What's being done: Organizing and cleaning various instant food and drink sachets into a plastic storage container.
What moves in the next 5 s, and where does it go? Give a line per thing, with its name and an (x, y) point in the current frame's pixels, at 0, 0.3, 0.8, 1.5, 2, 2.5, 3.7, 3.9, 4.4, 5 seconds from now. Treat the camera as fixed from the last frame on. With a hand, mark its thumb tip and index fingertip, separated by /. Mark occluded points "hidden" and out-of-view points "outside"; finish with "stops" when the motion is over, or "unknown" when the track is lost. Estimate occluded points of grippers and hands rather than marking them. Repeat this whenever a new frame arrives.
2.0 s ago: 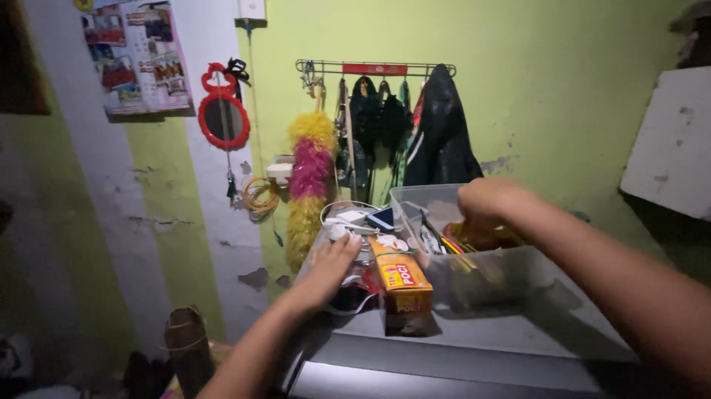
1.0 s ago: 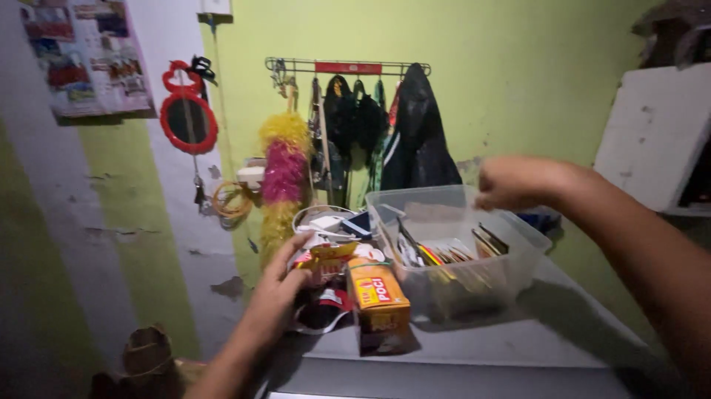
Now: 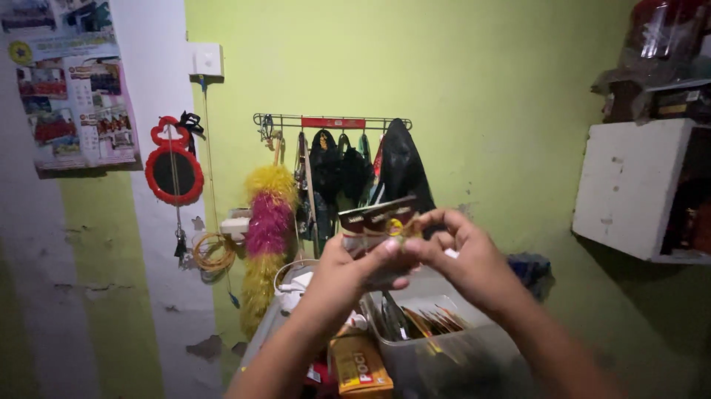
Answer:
clear plastic storage container: (444, 338) (444, 338) (444, 338) (444, 338) (444, 338) (453, 320) stops
brown Sambal Rendang sachet: (389, 225) (393, 242) (377, 249) (390, 260) (386, 259) (389, 250) (503, 257) (507, 282) (476, 295) (476, 295)
brown Sambal Rendang sachet: (358, 226) (352, 239) (337, 243) (353, 252) (353, 251) (353, 244) (352, 234) (352, 232) (372, 238) (431, 240)
crumpled white tissue: (451, 254) (446, 256) (484, 297) (553, 372) stops
left hand: (392, 246)/(403, 238) (393, 251)/(399, 244) (376, 253)/(383, 243) (386, 263)/(391, 252) (391, 262)/(396, 255) (388, 250)/(391, 243) (371, 236)/(384, 237) (363, 234)/(374, 234) (382, 244)/(382, 236) (405, 255)/(394, 233)
right hand: (415, 246)/(418, 232) (415, 244)/(416, 238) (531, 284)/(534, 286) (454, 268)/(455, 272) (462, 361)/(444, 321) (488, 353)/(465, 337) (500, 228)/(487, 230) (503, 265)/(497, 266) (487, 287)/(460, 279) (436, 237)/(430, 230)

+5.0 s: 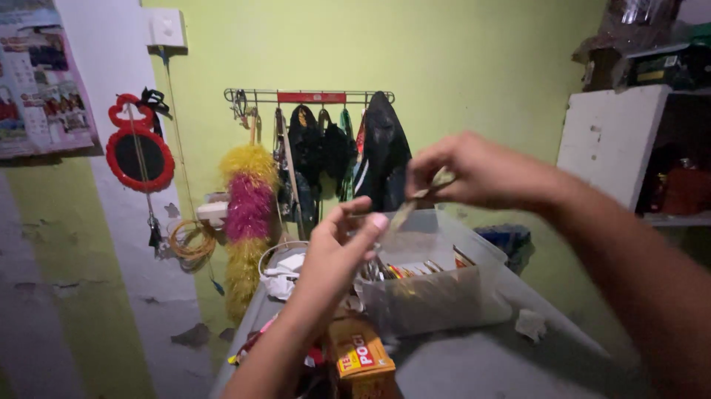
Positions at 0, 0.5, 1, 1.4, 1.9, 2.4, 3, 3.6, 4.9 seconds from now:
pink, red and yellow packet: hidden hidden hidden (280, 315) (280, 315) (280, 315) (319, 200) (339, 205) (381, 256)
brown Sambal Rendang sachet: (409, 207) (477, 238) (462, 255) (449, 254) stops
left hand: (385, 226)/(374, 205) (341, 207)/(354, 203) (324, 198)/(337, 191) (264, 183)/(276, 171) (224, 192)/(225, 177) (210, 195)/(215, 179) (279, 178)/(318, 190) (329, 212)/(301, 196) (338, 172)/(347, 163)
right hand: (415, 207)/(408, 199) (473, 219)/(462, 219) (477, 249)/(456, 257) (449, 223)/(427, 219) (362, 192)/(342, 193) (263, 338)/(236, 300) (342, 174)/(328, 161) (355, 193)/(361, 194) (373, 243)/(389, 242)

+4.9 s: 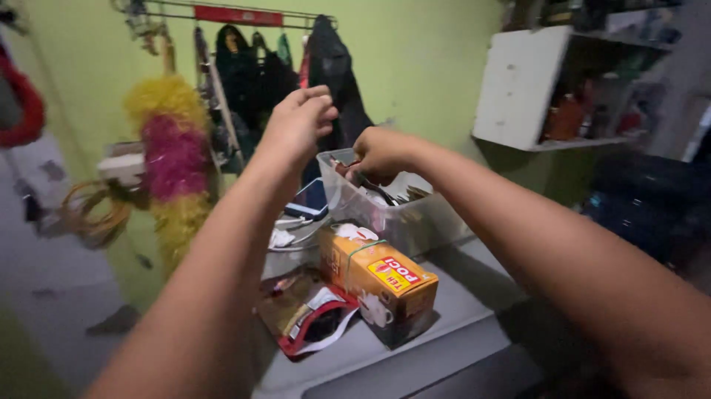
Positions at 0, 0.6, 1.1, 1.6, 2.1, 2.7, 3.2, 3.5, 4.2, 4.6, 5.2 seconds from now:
red Sedaap seasoning pouch: (304, 313) (304, 313) (304, 313) (304, 313) (304, 313) (349, 206) (378, 138) (399, 108) (395, 119) (403, 112) (440, 138)
pink, red and yellow packet: (361, 188) (379, 189) (379, 189) (379, 193) (370, 193) (361, 193) (361, 193) (361, 193) hidden hidden hidden
left hand: (325, 96)/(328, 88) (352, 138)/(367, 129) (360, 138)/(372, 131) (350, 156)/(368, 139) (352, 151)/(367, 139) (340, 141)/(351, 128) (296, 61)/(313, 75) (389, 128)/(385, 123) (410, 158)/(397, 142) (393, 149)/(386, 133) (405, 131)/(401, 144)
right hand: (349, 178)/(365, 175) (383, 151)/(386, 148) (371, 160)/(389, 170) (373, 172)/(372, 171) (348, 189)/(355, 182) (277, 327)/(286, 309) (384, 137)/(381, 120) (409, 117)/(398, 111) (414, 130)/(408, 137) (419, 135)/(411, 138) (428, 120)/(395, 132)

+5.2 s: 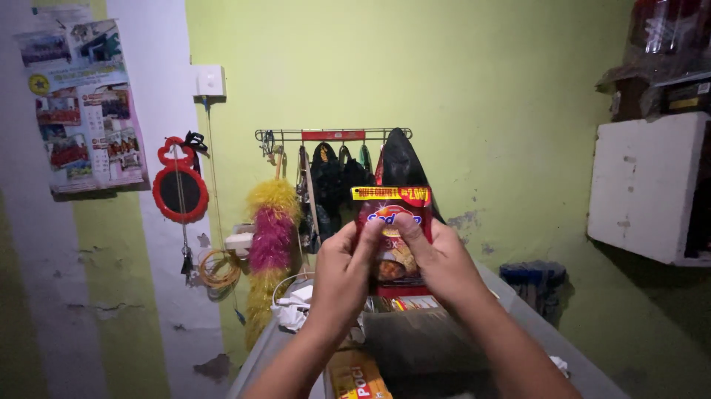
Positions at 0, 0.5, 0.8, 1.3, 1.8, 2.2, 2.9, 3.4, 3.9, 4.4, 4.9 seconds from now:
red Sedaap seasoning pouch: (393, 236) (412, 235) (388, 242) (364, 228) (399, 214) (389, 208) (391, 207) (396, 214) (399, 220) (354, 217) (357, 228)
left hand: (375, 227)/(386, 238) (373, 222)/(373, 204) (370, 222)/(391, 223) (331, 206)/(355, 209) (397, 250)/(393, 232) (384, 241)/(382, 227) (374, 230)/(383, 228) (378, 235)/(384, 230) (379, 238)/(369, 213) (359, 223)/(359, 209) (328, 209)/(362, 221)
right hand: (404, 217)/(387, 226) (417, 213)/(408, 227) (392, 227)/(378, 218) (394, 236)/(391, 238) (419, 220)/(419, 219) (408, 232)/(406, 223) (413, 231)/(409, 223) (416, 223)/(414, 219) (415, 227)/(419, 222) (375, 251)/(370, 239) (392, 247)/(390, 241)

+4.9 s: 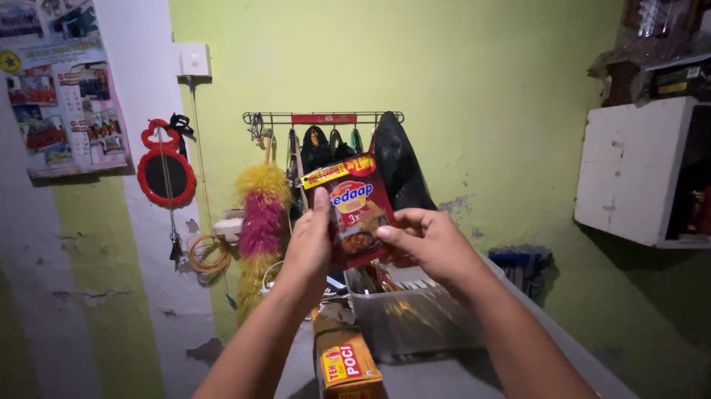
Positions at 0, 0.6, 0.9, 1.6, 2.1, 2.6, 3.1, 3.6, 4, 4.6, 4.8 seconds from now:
red Sedaap seasoning pouch: (349, 211) (365, 193) (379, 188) (377, 194) (412, 221) (422, 233) (417, 256) (447, 240) (445, 232) stops
pink, red and yellow packet: hidden hidden hidden hidden (381, 274) (381, 274) (381, 274) (381, 274) (384, 264) (392, 259) (397, 224)
left hand: (319, 191)/(354, 203) (361, 213)/(362, 199) (376, 228)/(370, 207) (377, 232)/(375, 217) (361, 218)/(363, 205) (357, 230)/(357, 221) (378, 233)/(372, 255) (361, 199)/(376, 220) (342, 213)/(350, 222) (390, 245)/(386, 236) (394, 230)/(377, 219)
right hand: (384, 230)/(382, 223) (396, 216)/(395, 217) (408, 209)/(406, 209) (394, 222)/(397, 211) (423, 194)/(417, 183) (422, 218)/(407, 206) (413, 238)/(412, 229) (421, 216)/(410, 199) (390, 210)/(381, 213) (398, 231)/(410, 233) (400, 179)/(425, 198)

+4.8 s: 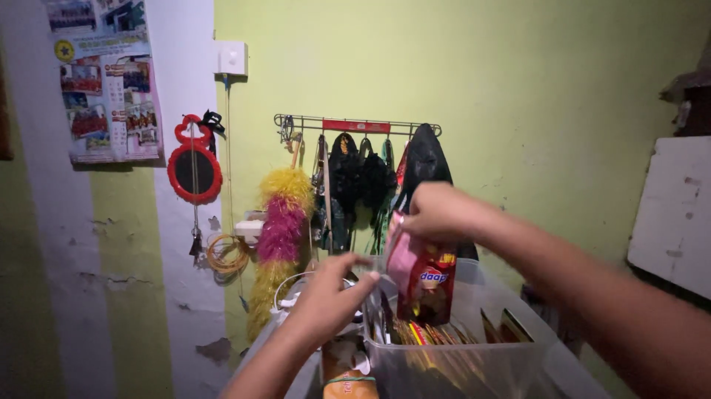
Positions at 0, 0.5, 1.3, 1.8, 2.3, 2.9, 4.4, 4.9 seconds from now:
orange Teh Poci tea box: (349, 372) (349, 372) (349, 372) (349, 372) (315, 387) (422, 269) (438, 309) (438, 309)
red Sedaap seasoning pouch: (429, 290) (429, 290) (375, 299) hidden hidden hidden hidden hidden
pink, red and yellow packet: (404, 255) (334, 236) (332, 232) (310, 233) (283, 236) (304, 228) (395, 229) (398, 287)
left hand: (381, 280)/(368, 262) (359, 259)/(330, 220) (346, 249)/(343, 243) (314, 249)/(322, 252) (292, 247)/(300, 252) (317, 243)/(325, 240) (377, 268)/(350, 217) (379, 302)/(367, 266)
right hand: (396, 223)/(422, 245) (397, 233)/(404, 231) (378, 278)/(375, 268) (363, 346)/(330, 330) (319, 378)/(301, 365) (427, 291)/(422, 251) (427, 235)/(413, 217) (427, 304)/(414, 283)

